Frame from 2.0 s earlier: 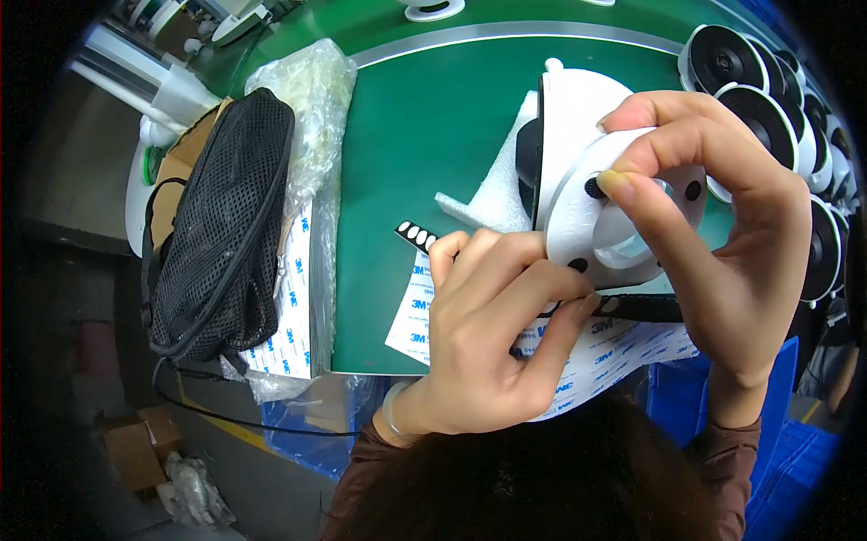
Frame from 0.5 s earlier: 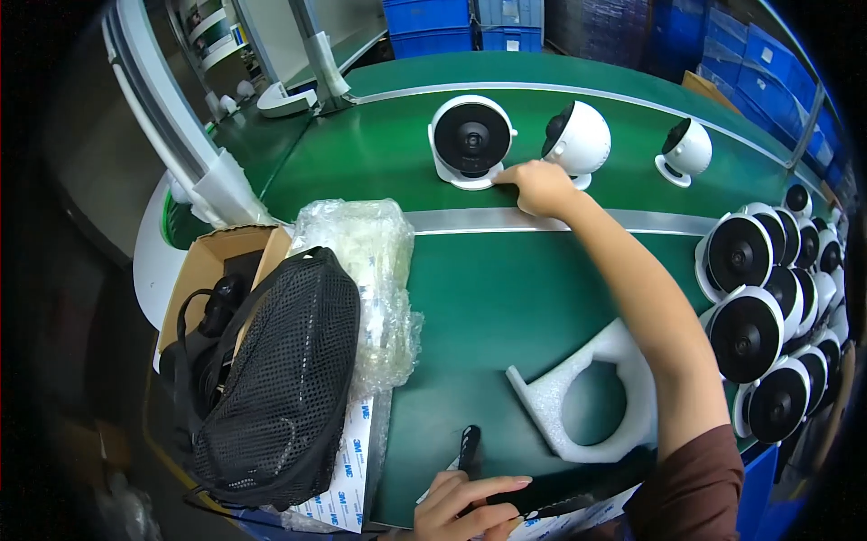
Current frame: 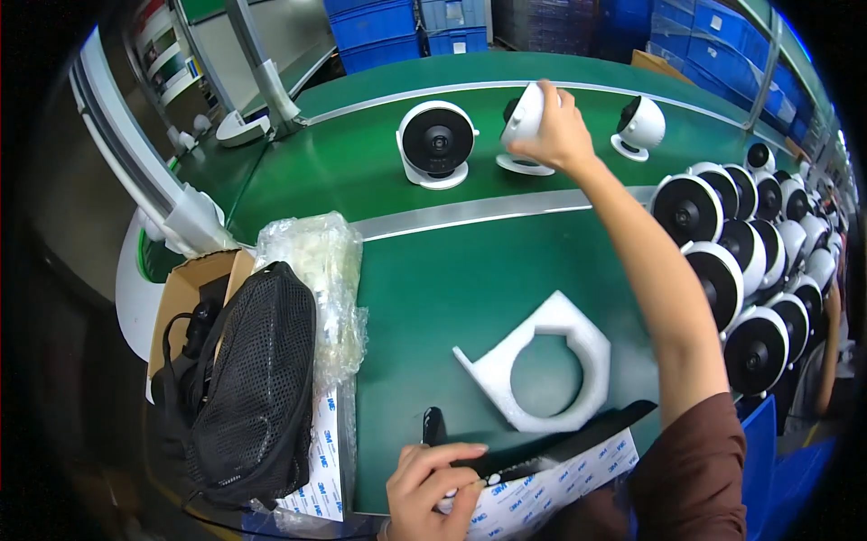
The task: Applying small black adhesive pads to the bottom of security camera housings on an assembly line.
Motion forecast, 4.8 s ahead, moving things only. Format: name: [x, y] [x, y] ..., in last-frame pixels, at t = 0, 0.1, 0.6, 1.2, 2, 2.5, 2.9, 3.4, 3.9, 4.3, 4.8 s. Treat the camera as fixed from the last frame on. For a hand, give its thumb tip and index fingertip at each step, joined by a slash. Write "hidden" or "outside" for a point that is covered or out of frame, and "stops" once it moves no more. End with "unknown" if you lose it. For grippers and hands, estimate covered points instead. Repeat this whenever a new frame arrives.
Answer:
white camera housing with black face: [528, 127] [531, 126] [540, 340] [537, 344] [549, 346] [564, 374] stops
3M backing sheet with black pad strip: [535, 484] [532, 480] [537, 473] [545, 477] [533, 481] [536, 509] [540, 508] [541, 512] [538, 515] [539, 507] [539, 478]
small round black adhesive pad: hidden hidden hidden hidden hidden hidden hidden hidden hidden [549, 476] [554, 427]
left hand: [467, 482]/[468, 480] [463, 475]/[465, 474] [488, 454]/[486, 450] [502, 458]/[499, 455] [499, 454]/[497, 451] [520, 494]/[521, 489] [536, 484]/[536, 486] [537, 480]/[534, 486] [538, 479]/[532, 487] [536, 473]/[531, 481] [534, 450]/[534, 446]
right hand: [513, 147]/[542, 81] [519, 145]/[558, 76] [554, 314]/[543, 282] [568, 406]/[556, 275] [584, 322]/[553, 279] [569, 492]/[560, 473] [573, 483]/[574, 476] [572, 479]/[571, 479] [573, 476]/[570, 474] [572, 473]/[573, 470] [574, 422]/[574, 412]

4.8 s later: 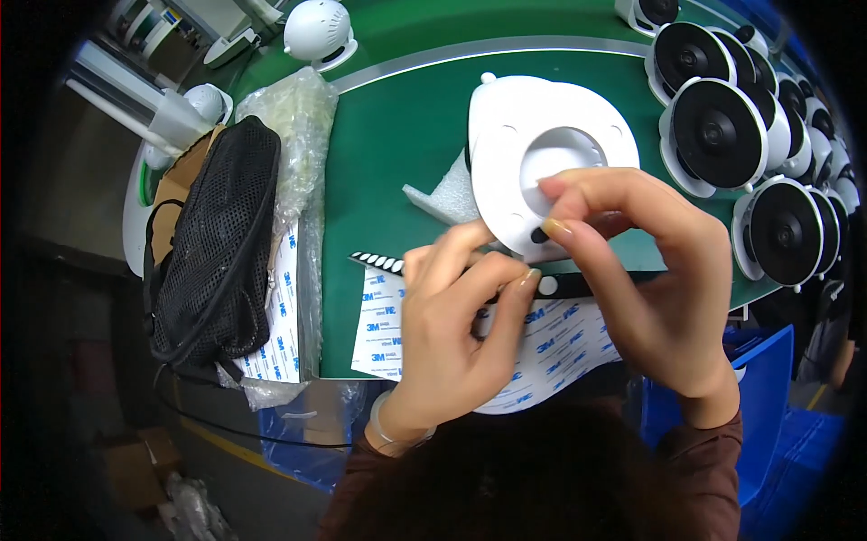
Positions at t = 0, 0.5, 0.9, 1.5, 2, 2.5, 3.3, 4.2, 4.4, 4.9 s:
3M backing sheet with black pad strip: [528, 331] [528, 320] [530, 326] [548, 385] [549, 366] [534, 342] [539, 320] [543, 352] [551, 356] [551, 348]
small round black adhesive pad: [540, 234] [528, 226] [496, 223] stops
small round black adhesive pad: hidden hidden hidden hidden [563, 323] [583, 280] [606, 219] [603, 210] stops
left hand: [523, 289]/[522, 281] [526, 283]/[530, 273] [508, 297]/[510, 285] [510, 361]/[531, 343] [523, 325]/[534, 328] [510, 310]/[512, 306] [531, 287]/[529, 279] [510, 344]/[521, 327] [523, 337]/[538, 322] [521, 312]/[532, 304]
right hand: [570, 236]/[568, 215] [550, 218]/[552, 202] [564, 209]/[568, 178] [606, 344]/[602, 328] [588, 332]/[594, 315] [623, 295]/[630, 281] [622, 214]/[624, 206] [593, 326]/[585, 309] [592, 330]/[594, 319] [590, 314]/[595, 305]

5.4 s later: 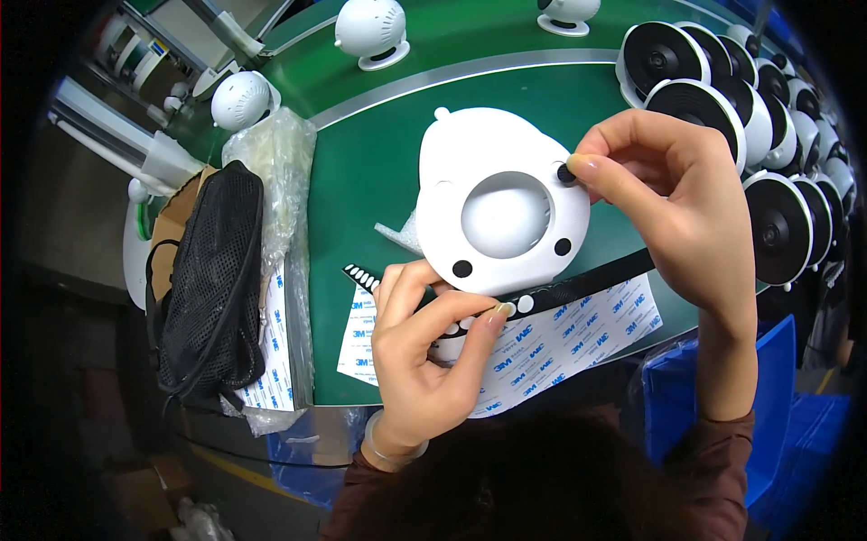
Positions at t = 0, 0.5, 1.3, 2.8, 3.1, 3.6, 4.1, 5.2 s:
white camera housing with black face: [501, 200] [500, 197] [497, 196] [497, 196] [497, 196] [497, 198] [488, 193] [331, 43]
3M backing sheet with black pad strip: [512, 342] [508, 338] [494, 377] [492, 384] [492, 384] [495, 341] [500, 337] [484, 373]
small round black adhesive pad: hidden hidden hidden hidden [496, 337] [481, 191] [466, 185] hidden
left hand: [492, 317]/[490, 304] [497, 318]/[496, 305] [464, 367]/[477, 338] [465, 345]/[470, 343] [464, 343]/[469, 342] [485, 307]/[486, 296] [488, 303]/[490, 289] [436, 362]/[443, 342]
right hand: [580, 162]/[584, 164] [576, 156]/[583, 162] [562, 348]/[547, 318] [537, 344]/[530, 329] [535, 341]/[526, 327] [510, 180]/[522, 164] [494, 171]/[504, 162] [345, 63]/[345, 56]

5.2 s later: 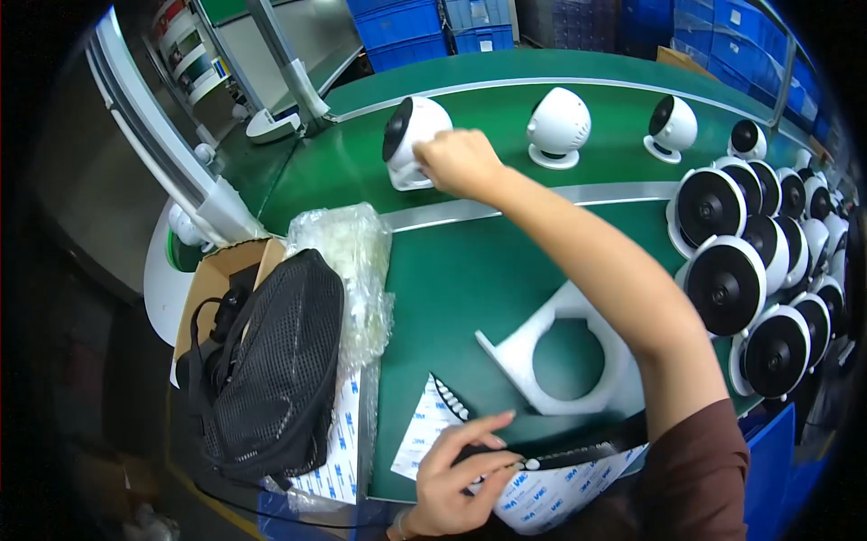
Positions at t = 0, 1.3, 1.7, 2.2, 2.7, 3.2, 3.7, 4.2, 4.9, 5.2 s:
white camera housing with black face: [416, 141] [592, 159] stops
white camera housing with black face: [558, 126] [583, 245] [572, 343] [566, 335] [569, 334] [569, 334] [574, 351] stops
3M backing sheet with black pad strip: [539, 480] [544, 463] [553, 456] [547, 456] [547, 481] [549, 480] [544, 469] [549, 492] [559, 487] [557, 487]
left hand: [497, 470]/[508, 456] [505, 449]/[515, 437] [541, 431]/[544, 423] [541, 429]/[543, 421] [538, 458]/[546, 445] [542, 457]/[545, 452] [536, 445]/[539, 437] [532, 466]/[537, 456] [548, 454]/[551, 453] [547, 453]/[551, 452]
right hand: [427, 165]/[427, 157] [556, 276]/[598, 149] [556, 309]/[579, 285] [547, 312]/[571, 260] [602, 457]/[595, 435] [611, 372]/[632, 362] [611, 355]/[601, 348] [596, 468]/[598, 452] [586, 451]/[588, 444] [585, 450]/[589, 445]

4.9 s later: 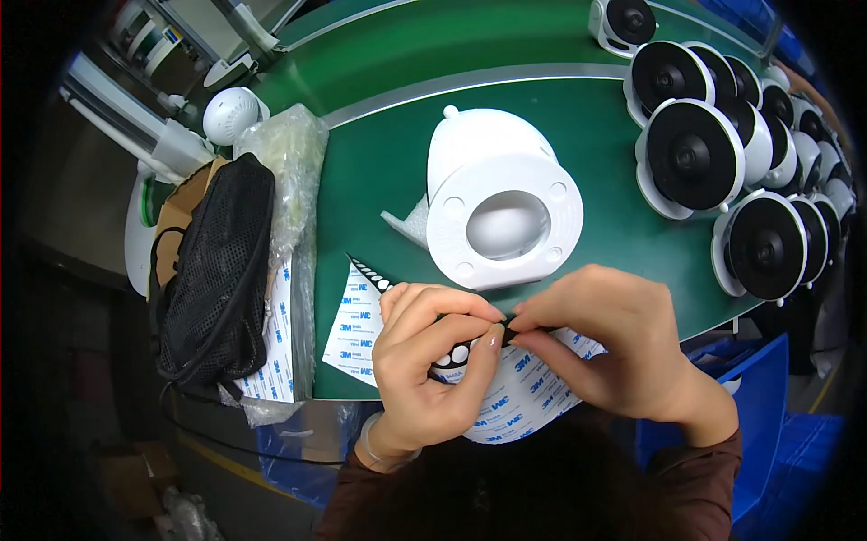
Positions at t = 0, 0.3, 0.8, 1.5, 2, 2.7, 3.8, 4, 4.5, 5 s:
3M backing sheet with black pad strip: [504, 379] [503, 380] [493, 357] [491, 354] [482, 378] [500, 392] [499, 385] [499, 387] [498, 356] [493, 359]
small round black adhesive pad: hidden [510, 330] [497, 306] [477, 271] [462, 270] stops
small round black adhesive pad: hidden hidden hidden hidden hidden hidden [505, 339] [521, 317] [558, 258] [553, 256]
left hand: [489, 336]/[491, 334] [488, 336]/[490, 333] [474, 321]/[472, 314] [489, 304]/[487, 297] [462, 352]/[461, 343] [487, 346]/[487, 346] [490, 328]/[485, 337] [486, 329]/[481, 335] [489, 300]/[486, 302] [478, 317]/[475, 312]
right hand: [536, 334]/[533, 320] [536, 334]/[535, 322] [526, 293]/[523, 278] [508, 269]/[505, 259] [565, 304]/[542, 282] [539, 357]/[530, 346] [533, 339]/[530, 332] [533, 341]/[536, 339] [570, 252]/[571, 247] [588, 242]/[597, 221]

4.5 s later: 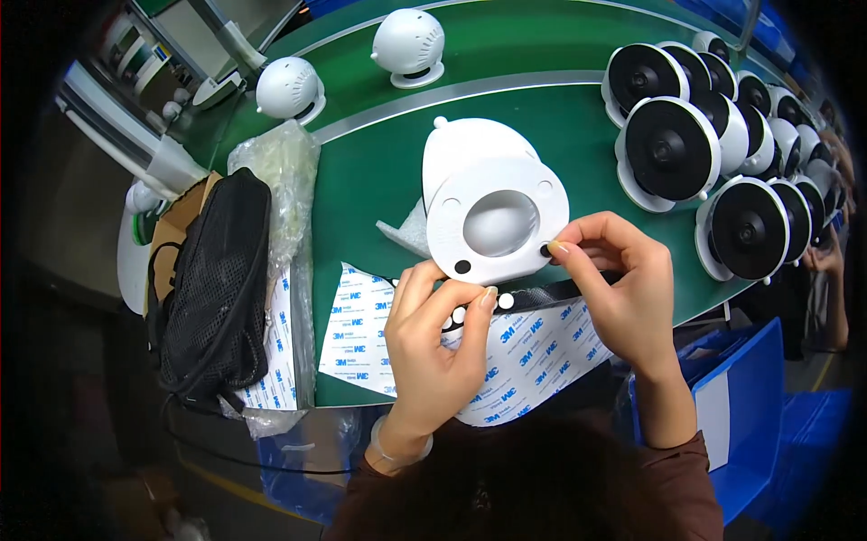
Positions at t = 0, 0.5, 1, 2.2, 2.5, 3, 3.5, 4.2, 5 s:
3M backing sheet with black pad strip: [496, 349] [492, 352] [502, 392] [503, 387] [498, 381] [498, 352] [491, 358] [501, 381] [506, 379]
small round black adhesive pad: hidden hidden hidden [507, 333] [525, 284] [551, 195] stops
left hand: [483, 296]/[481, 298] [474, 313]/[471, 308] [492, 351]/[496, 344] [490, 333]/[487, 334] [489, 330]/[486, 332] [486, 300]/[482, 300] [468, 317]/[464, 313] [489, 341]/[491, 334] [493, 328]/[494, 326]
right hand: [557, 245]/[557, 241] [573, 236]/[581, 215] [545, 354]/[539, 335] [534, 338]/[533, 327] [555, 323]/[556, 313] [563, 190]/[562, 189] [600, 184]/[595, 154] [541, 343]/[531, 325] [535, 325]/[534, 317]

